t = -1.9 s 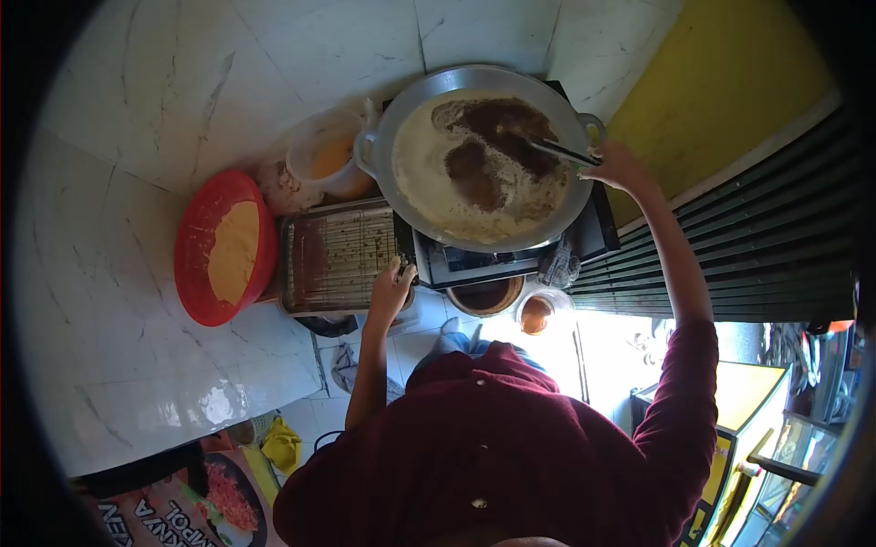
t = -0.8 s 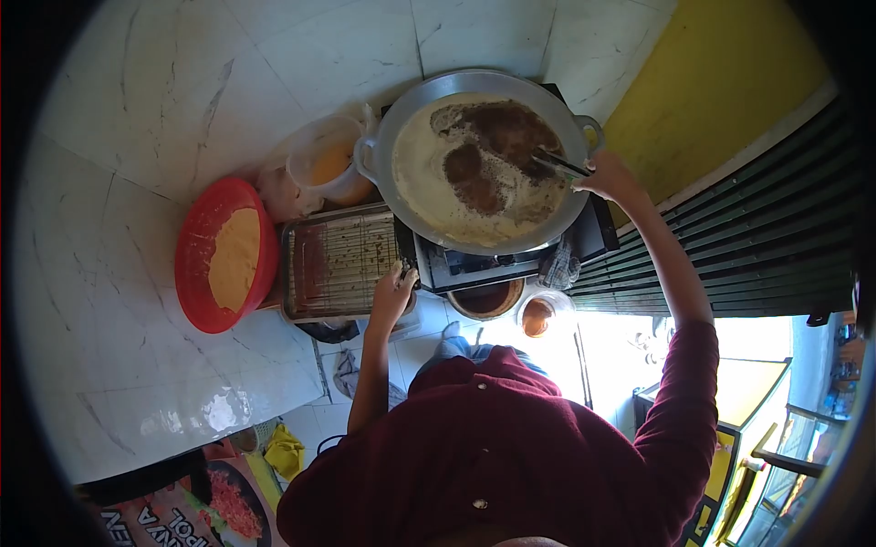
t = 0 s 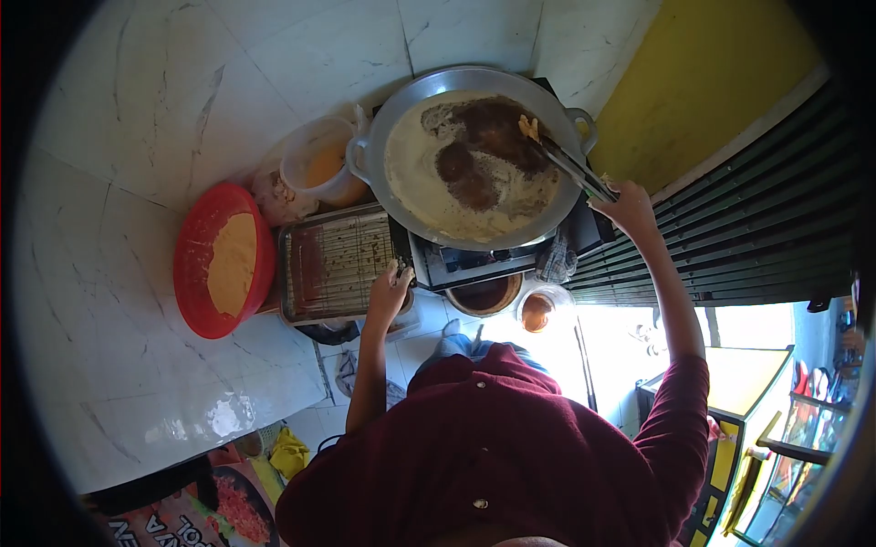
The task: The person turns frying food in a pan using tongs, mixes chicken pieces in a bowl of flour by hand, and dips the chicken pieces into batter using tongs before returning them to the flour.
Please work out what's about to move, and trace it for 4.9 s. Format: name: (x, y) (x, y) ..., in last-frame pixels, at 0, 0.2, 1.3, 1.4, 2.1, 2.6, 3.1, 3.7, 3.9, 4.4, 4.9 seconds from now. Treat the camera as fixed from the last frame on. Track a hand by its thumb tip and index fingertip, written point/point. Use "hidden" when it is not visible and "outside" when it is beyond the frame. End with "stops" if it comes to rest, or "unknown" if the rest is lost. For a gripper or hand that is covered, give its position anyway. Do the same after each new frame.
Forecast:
metal tongs with green grip: (575, 168) (575, 173) (574, 149) (573, 149) (593, 192) (440, 221) (344, 274) (364, 266) (366, 268) (369, 238) (369, 238)
left hand: (409, 272)/(406, 270) (409, 270)/(408, 268) (409, 271)/(404, 268) (408, 271)/(401, 265) (412, 278)/(398, 267) (385, 311)/(382, 307) (311, 340)/(310, 337) (310, 313)/(307, 315) (304, 310)/(302, 312) (230, 310)/(231, 308) (223, 288)/(219, 293)
right hand: (595, 204)/(611, 193) (595, 213)/(610, 201) (596, 180)/(610, 163) (595, 183)/(611, 163) (621, 237)/(630, 224) (479, 284)/(480, 272) (347, 312)/(359, 291) (359, 295)/(371, 264) (358, 298)/(372, 266) (274, 288)/(274, 282) (239, 256)/(243, 250)

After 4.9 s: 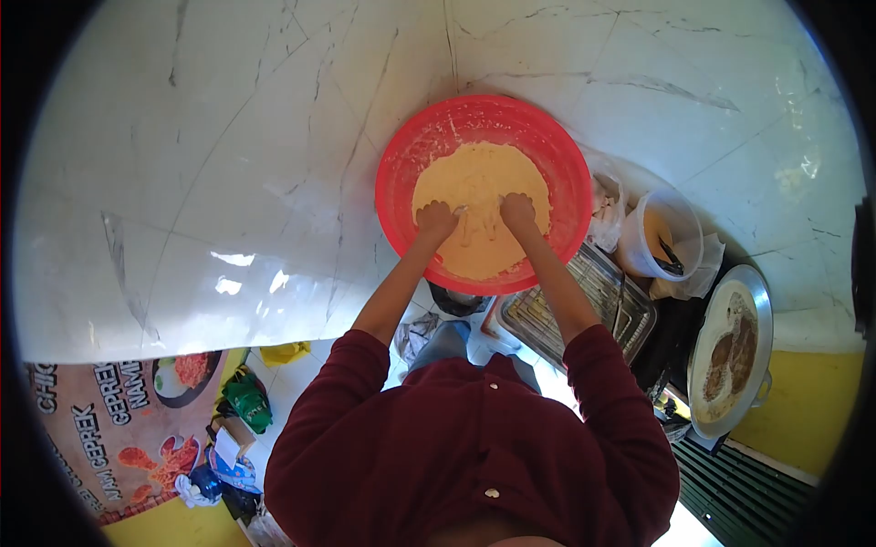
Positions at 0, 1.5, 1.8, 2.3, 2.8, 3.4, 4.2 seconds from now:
left hand: (457, 215)/(444, 212) (470, 222)/(464, 222) (469, 214)/(452, 207) (474, 223)/(458, 212) (458, 223)/(450, 213) (467, 222)/(452, 213) (472, 233)/(463, 223)
right hand: (504, 204)/(511, 202) (505, 222)/(510, 223) (511, 216)/(521, 210) (494, 225)/(508, 218) (509, 216)/(516, 211) (505, 217)/(518, 209) (494, 240)/(503, 238)

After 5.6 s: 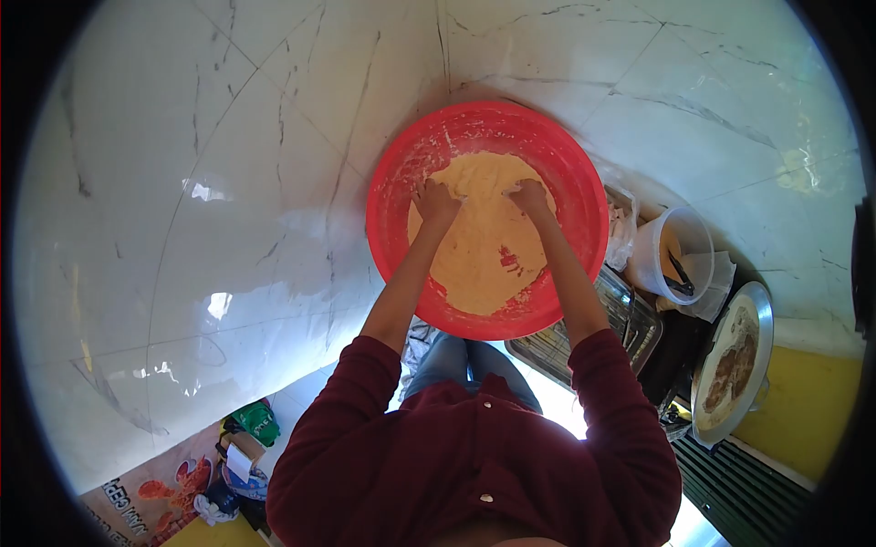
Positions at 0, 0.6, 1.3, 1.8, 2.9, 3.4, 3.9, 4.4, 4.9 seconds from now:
raw chicken piece: hidden hidden hidden hidden hidden hidden (603, 247) (596, 272) (571, 256)
left hand: (460, 198)/(445, 192) (472, 213)/(468, 208) (582, 229)/(571, 215) (625, 249)/(626, 239) (583, 279)/(584, 258) (589, 287)/(589, 268) (592, 276)/(588, 265) (598, 278)/(595, 285) (578, 263)/(572, 261)
right hand: (507, 189)/(518, 185) (524, 215)/(524, 213) (605, 241)/(605, 240) (597, 269)/(603, 251) (607, 268)/(609, 262) (590, 249)/(599, 243) (601, 251)/(608, 254) (602, 300)/(607, 296) (607, 270)/(607, 255)

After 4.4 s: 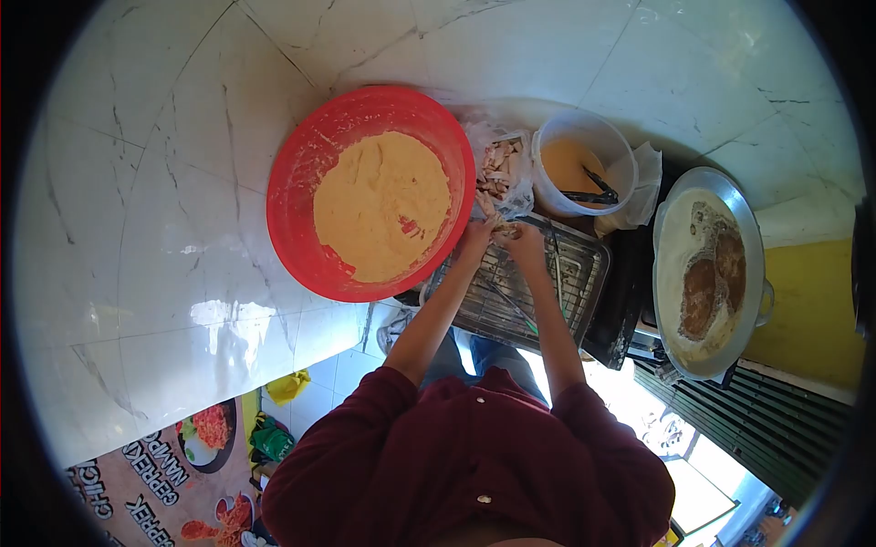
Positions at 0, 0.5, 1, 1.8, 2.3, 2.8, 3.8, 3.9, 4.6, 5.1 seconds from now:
raw chicken piece: (487, 209) (479, 206) (482, 213) (438, 234) (339, 198) (345, 200) hidden hidden hidden hidden
raw chicken piece: hidden hidden (496, 187) (481, 206) (390, 174) (395, 179) hidden hidden hidden hidden
left hand: (495, 216)/(498, 225) (487, 210)/(483, 211) (492, 221)/(488, 222) (435, 257)/(437, 258) (339, 213)/(329, 212) (347, 210)/(338, 208) (369, 228)/(354, 222) (368, 226)/(353, 223) (361, 236)/(353, 235) (358, 230)/(348, 225)
right hand: (496, 235)/(505, 231) (510, 206)/(507, 192) (509, 193)/(507, 193) (495, 228)/(511, 224) (398, 176)/(409, 172) (406, 183)/(411, 177) (397, 212)/(401, 200) (389, 217)/(393, 205) (431, 222)/(431, 212) (395, 218)/(401, 208)

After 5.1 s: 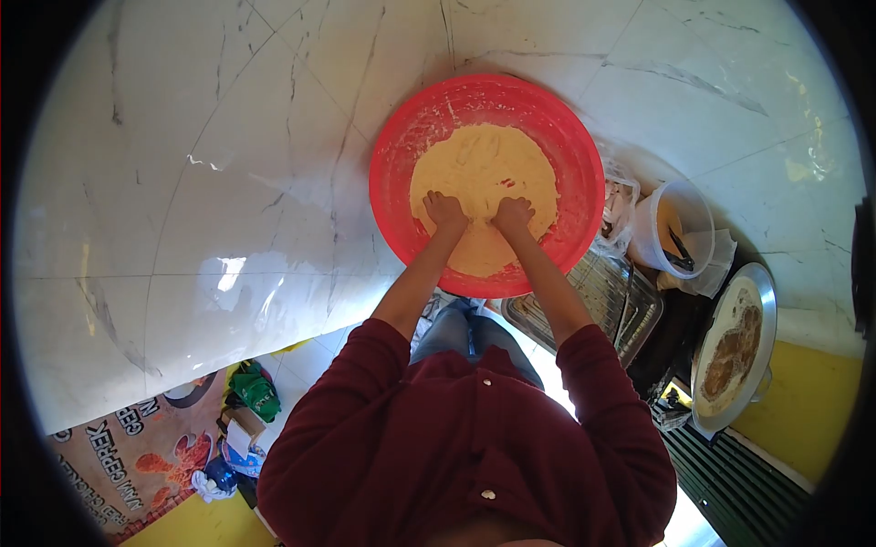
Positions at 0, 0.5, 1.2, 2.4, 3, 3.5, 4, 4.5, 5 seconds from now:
left hand: (458, 215)/(448, 206) (476, 224)/(460, 208) (456, 211)/(446, 200) (474, 219)/(450, 209) (429, 193)/(423, 188) (485, 222)/(470, 213) (472, 205)/(454, 200) (443, 204)/(432, 192) (480, 238)/(466, 222)
right hand: (499, 215)/(507, 207) (482, 224)/(500, 209) (496, 217)/(510, 200) (504, 214)/(515, 204) (540, 187)/(552, 179) (505, 215)/(512, 210) (503, 210)/(518, 200) (527, 204)/(537, 194) (494, 240)/(504, 229)

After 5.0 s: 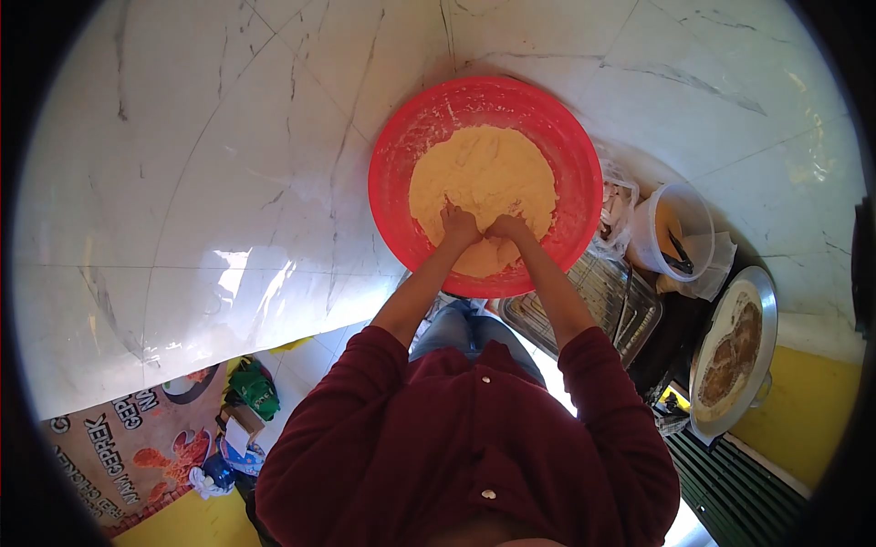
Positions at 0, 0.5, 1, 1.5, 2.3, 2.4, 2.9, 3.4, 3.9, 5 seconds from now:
left hand: (478, 239)/(464, 223) (467, 203)/(445, 201) (458, 205)/(445, 197) (449, 194)/(438, 189) (477, 208)/(458, 203) (481, 211)/(461, 203) (457, 206)/(443, 194) (467, 228)/(459, 216) (451, 211)/(440, 204) (444, 218)/(441, 213)
right hand: (493, 241)/(502, 230) (517, 204)/(526, 201) (508, 206)/(518, 201) (521, 188)/(523, 185) (502, 206)/(515, 191) (496, 207)/(511, 193) (516, 200)/(526, 188) (494, 238)/(502, 226) (517, 206)/(526, 200) (519, 217)/(524, 212)

